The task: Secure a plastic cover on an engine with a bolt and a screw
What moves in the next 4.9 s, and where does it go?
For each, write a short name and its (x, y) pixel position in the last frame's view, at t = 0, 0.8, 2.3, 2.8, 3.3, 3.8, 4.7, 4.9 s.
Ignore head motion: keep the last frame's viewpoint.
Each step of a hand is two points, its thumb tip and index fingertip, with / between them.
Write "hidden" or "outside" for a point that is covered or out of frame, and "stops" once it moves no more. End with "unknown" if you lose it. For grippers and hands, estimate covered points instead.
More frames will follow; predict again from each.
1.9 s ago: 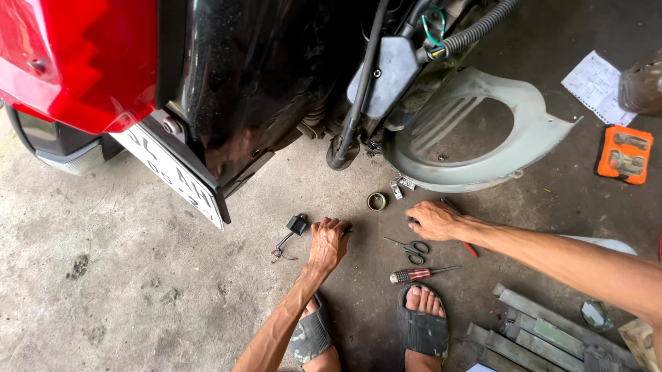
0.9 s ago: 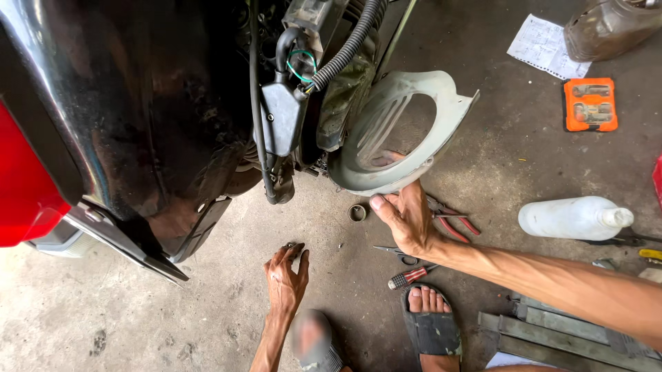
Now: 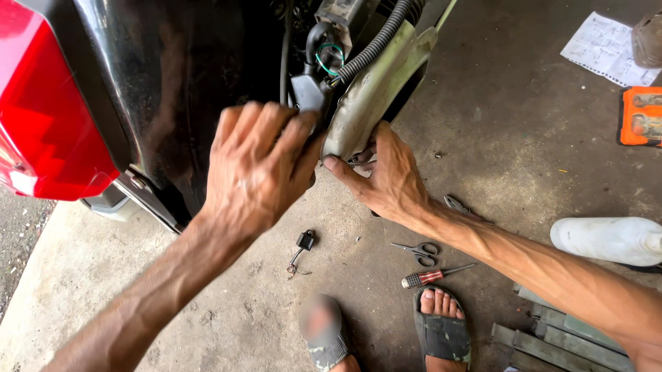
grey plastic engine cover: (374, 88) (368, 84) (362, 93) (364, 87) (366, 88) (366, 74) (361, 83) (360, 80)
black corrugated cable sleeve: (374, 43) (359, 50) (348, 61) (357, 56) (364, 51) (322, 35) hidden hidden
left hand: (325, 134)/(312, 114) (328, 75)/(326, 51) (320, 78)/(307, 58) (326, 87)/(286, 69) (354, 84)/(337, 44) (327, 56)/(332, 8) (338, 25)/(311, 21) (328, 27)/outside
right hand: (329, 166)/(363, 140) (328, 151)/(369, 144) (328, 144)/(373, 143) (329, 147)/(370, 142) (329, 151)/(396, 83) (326, 149)/(385, 65) (333, 136)/(383, 61) (332, 134)/(382, 64)

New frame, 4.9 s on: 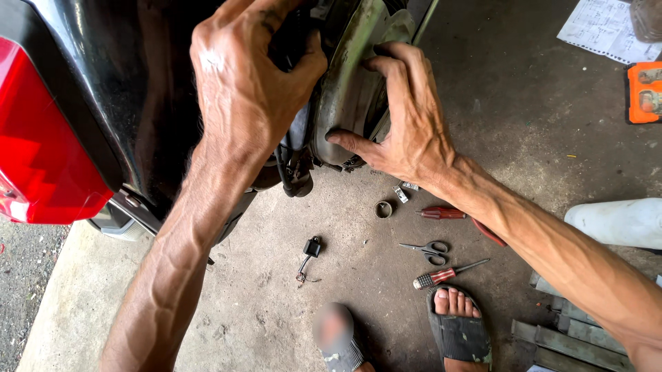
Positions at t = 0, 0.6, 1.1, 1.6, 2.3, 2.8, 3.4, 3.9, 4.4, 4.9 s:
grey plastic engine cover: (354, 83) (357, 78) (350, 82) (353, 104) (346, 95) (338, 91) (342, 94) (342, 102) (344, 97) (347, 96)
black corrugated cable sleeve: hidden (272, 21) (265, 21) (272, 40) stops
left hand: (311, 31)/outside (284, 31)/outside (310, 85)/(290, 49) (354, 138)/(314, 126) (345, 128)/(315, 116) (342, 123)/(316, 112) (348, 127)/(316, 99) (347, 133)/(316, 100) (344, 129)/(318, 101) (350, 131)/(320, 104)
right hand: (326, 138)/(370, 63) (325, 137)/(369, 61) (350, 101)/(369, 53) (321, 73)/(323, 59) (340, 53)/(334, 50) (333, 65)/(336, 59) (331, 70)/(331, 64) (333, 83)/(335, 76) (341, 66)/(339, 62) (335, 71)/(338, 59)

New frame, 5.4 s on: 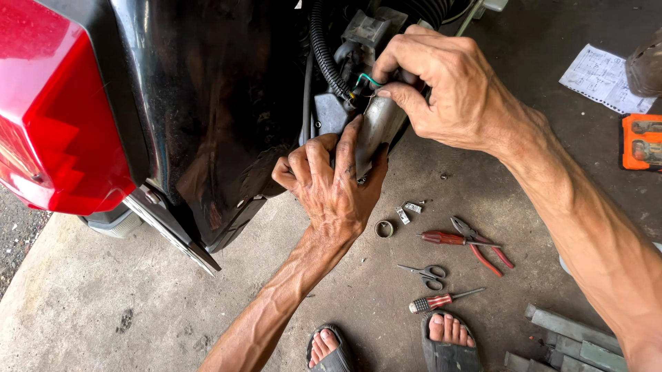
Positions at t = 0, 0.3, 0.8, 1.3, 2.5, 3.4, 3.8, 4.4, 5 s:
grey plastic engine cover: (381, 119) (381, 115) (372, 116) (372, 109) (368, 115) (372, 99) (381, 100) (367, 121) (392, 117)
left hand: (380, 146)/(357, 120) (379, 143)/(358, 119) (376, 141)/(377, 127) (373, 140)/(378, 125) (377, 148)/(380, 133) (370, 142)/(375, 129) (374, 156)/(371, 130) (358, 156)/(367, 132) (379, 169)/(382, 150)
right hand: (382, 87)/(387, 83) (378, 84)/(385, 79) (371, 88)/(384, 79) (382, 78)/(384, 72) (367, 86)/(369, 78) (382, 91)/(390, 73) (420, 186)/(419, 179) (376, 255)/(376, 255) (366, 261)/(365, 263)

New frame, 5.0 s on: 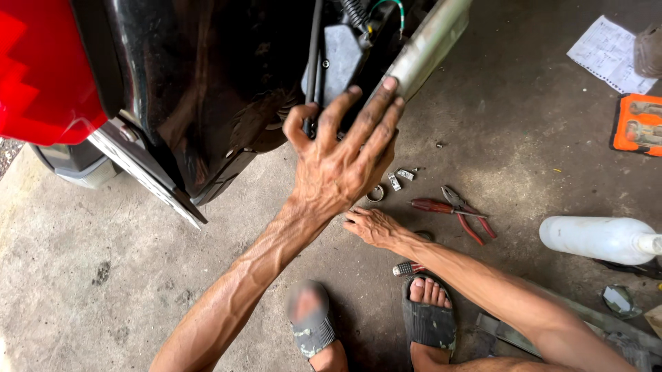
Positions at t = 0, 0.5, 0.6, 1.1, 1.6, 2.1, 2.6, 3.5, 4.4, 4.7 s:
grey plastic engine cover: (429, 46) (465, 86) (465, 92) (438, 114) stops
small silver screw: hidden hidden hidden (631, 37) hidden (415, 31) outside hidden hidden hidden
left hand: (391, 121)/(398, 99) (413, 178)/(447, 168) (412, 189)/(450, 179) (428, 190)/(426, 155) (402, 104)/(408, 77) (389, 95)/(391, 87) (377, 69)/(335, 15) (380, 48)/outside (384, 42)/outside (380, 48)/outside
right hand: (355, 226)/(354, 227) (387, 209)/(384, 203) (408, 200)/(405, 192) (581, 75)/(596, 63) (419, 100)/(442, 19) (409, 96)/(410, 87) (383, 8)/(401, 13) (375, 4)/(407, 5) (390, 13)/outside (381, 4)/(382, 10)

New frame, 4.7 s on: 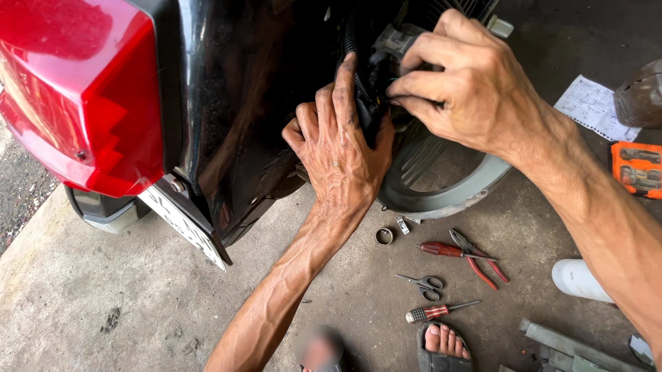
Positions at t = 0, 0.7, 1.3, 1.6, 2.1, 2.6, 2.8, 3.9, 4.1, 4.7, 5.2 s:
grey plastic engine cover: (441, 169) (441, 169) (441, 169) (453, 163) (450, 134) (433, 119) (417, 133) (416, 130) (417, 129) stops
small silver screw: hidden hidden hidden (418, 105) (468, 149) (425, 127) (414, 126) (400, 109) (404, 110) (411, 109) (412, 110)
left hand: (388, 115)/(347, 57) (389, 115)/(344, 57) (369, 171)/(351, 147) (467, 233)/(442, 186) (438, 173)/(416, 140) (424, 164)/(399, 141) (418, 157)/(396, 131) (410, 148)/(395, 117) (411, 151)/(401, 116) (400, 136)/(395, 119) (421, 68)/(403, 74)
right hand: (389, 86)/(390, 90) (388, 89)/(394, 96) (391, 87)/(405, 98) (424, 103)/(430, 100) (474, 151)/(478, 146) (436, 122)/(438, 122) (440, 112)/(433, 127) (408, 103)/(421, 99) (409, 100)/(417, 92) (417, 108)/(418, 104) (422, 111)/(423, 102)

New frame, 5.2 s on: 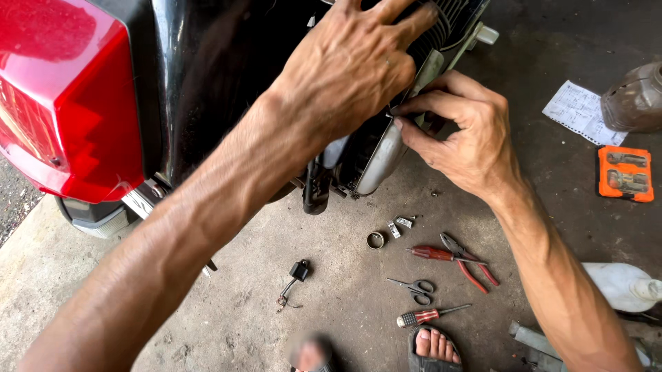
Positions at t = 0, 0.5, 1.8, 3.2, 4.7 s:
grey plastic engine cover: (395, 139) (390, 135) (378, 135) (368, 142) (360, 145)
left hand: (398, 75)/(381, 80) (399, 83)/(385, 78) (379, 90)/(373, 90) (376, 96)/(378, 88) unknown
right hand: (399, 117)/(400, 109) (389, 117)/(394, 108) (378, 114)/(385, 108) (373, 111)/(375, 105) (370, 112)/(374, 110)

